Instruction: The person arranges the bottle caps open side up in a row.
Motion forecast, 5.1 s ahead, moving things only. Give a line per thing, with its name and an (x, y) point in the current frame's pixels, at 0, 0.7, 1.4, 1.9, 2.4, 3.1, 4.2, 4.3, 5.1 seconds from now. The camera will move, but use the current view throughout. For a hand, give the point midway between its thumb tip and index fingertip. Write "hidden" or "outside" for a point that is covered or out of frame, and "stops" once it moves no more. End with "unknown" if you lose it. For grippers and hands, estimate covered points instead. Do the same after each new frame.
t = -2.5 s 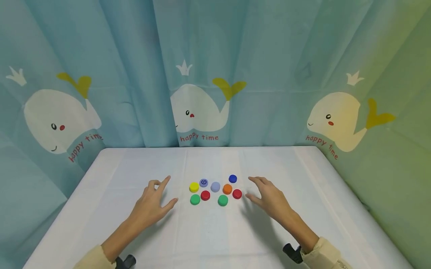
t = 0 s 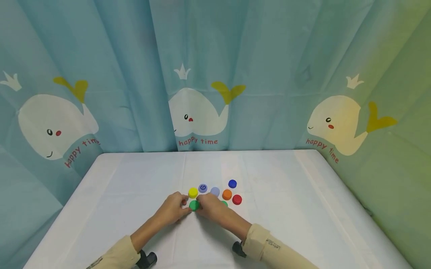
green bottle cap: (194, 205) (193, 205) (193, 204) (192, 202) (194, 204) (192, 211) (188, 219) stops
left hand: (189, 207) (191, 209) (191, 206) (190, 205) (190, 206) (190, 212) (188, 222) stops
right hand: (196, 211) (193, 211) (193, 207) (193, 203) (195, 209) (192, 214) (189, 223) stops

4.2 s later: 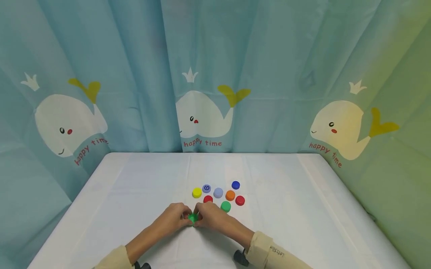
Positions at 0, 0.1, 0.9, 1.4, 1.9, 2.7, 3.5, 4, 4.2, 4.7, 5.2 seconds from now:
yellow bottle cap: (197, 193) (197, 193) (197, 193) (197, 193) (197, 193) (197, 193) (197, 192) (196, 187) (195, 183) (195, 181) (199, 182)
left hand: (192, 221) (192, 222) (193, 223) (193, 220) (191, 217) (190, 195) (193, 195) (193, 188) (191, 184) (193, 181) (197, 184)
right hand: (193, 222) (193, 222) (193, 223) (193, 222) (197, 214) (200, 192) (198, 194) (198, 189) (196, 185) (195, 184) (199, 184)

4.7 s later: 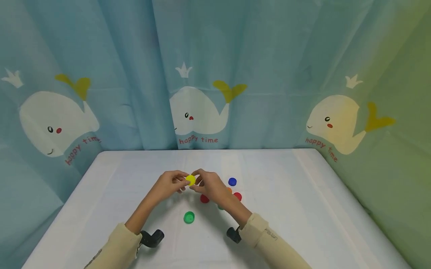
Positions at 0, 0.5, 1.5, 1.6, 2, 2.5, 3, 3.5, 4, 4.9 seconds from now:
yellow bottle cap: (191, 180) (195, 181) (199, 189) (200, 189) (200, 195) (203, 204) (203, 210) (202, 214) stops
left hand: (189, 180) (193, 183) (196, 189) (196, 189) (196, 190) (197, 193) (199, 200) (200, 205) (200, 206) (193, 200)
right hand: (191, 183) (195, 183) (199, 190) (200, 191) (200, 197) (203, 207) (204, 212) (204, 215) (203, 218) (210, 207)

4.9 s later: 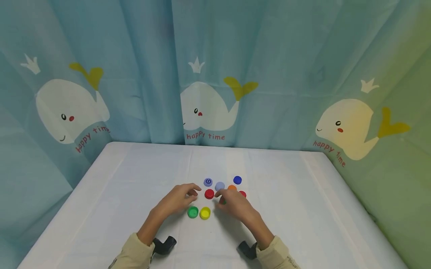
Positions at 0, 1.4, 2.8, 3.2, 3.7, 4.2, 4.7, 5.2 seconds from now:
red bottle cap: (209, 194) (209, 194) (209, 187) (211, 179) (212, 175) (217, 171) (220, 178) (217, 184)
left hand: (199, 196) (203, 198) (206, 188) (209, 179) (211, 175) (214, 175) (217, 179) (215, 184)
right hand: (214, 203) (213, 196) (211, 190) (211, 182) (214, 177) (218, 173) (221, 181) (220, 184)

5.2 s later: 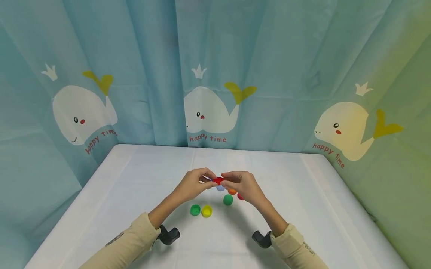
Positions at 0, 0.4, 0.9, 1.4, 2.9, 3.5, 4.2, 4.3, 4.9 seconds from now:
red bottle cap: (218, 181) (219, 190) (219, 200) (218, 207) stops
left hand: (216, 182) (217, 187) (216, 194) (215, 201) (208, 188) (207, 175) (207, 182) (207, 182) (208, 178)
right hand: (220, 182) (219, 192) (221, 203) (218, 210) (218, 201) (212, 180) stops

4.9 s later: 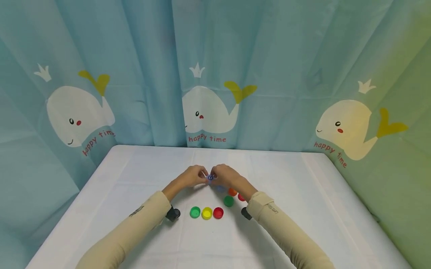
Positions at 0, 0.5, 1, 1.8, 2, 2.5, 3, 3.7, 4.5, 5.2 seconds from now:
light blue bottle cap with logo: (211, 178) (213, 176) (217, 180) (228, 190) (231, 197) (230, 211) stops
green bottle cap: (228, 201) (228, 201) (228, 201) (228, 201) (228, 201) (228, 201) (228, 201) (228, 201) (229, 199) (231, 191)
left hand: (208, 179) (211, 173) (215, 178) (225, 190) (226, 194) (227, 207) (227, 211) (225, 203) (227, 197) (226, 187)
right hand: (211, 181) (213, 178) (219, 179) (229, 194) (232, 201) (232, 214) (231, 216) (232, 215) (229, 203) (230, 194)

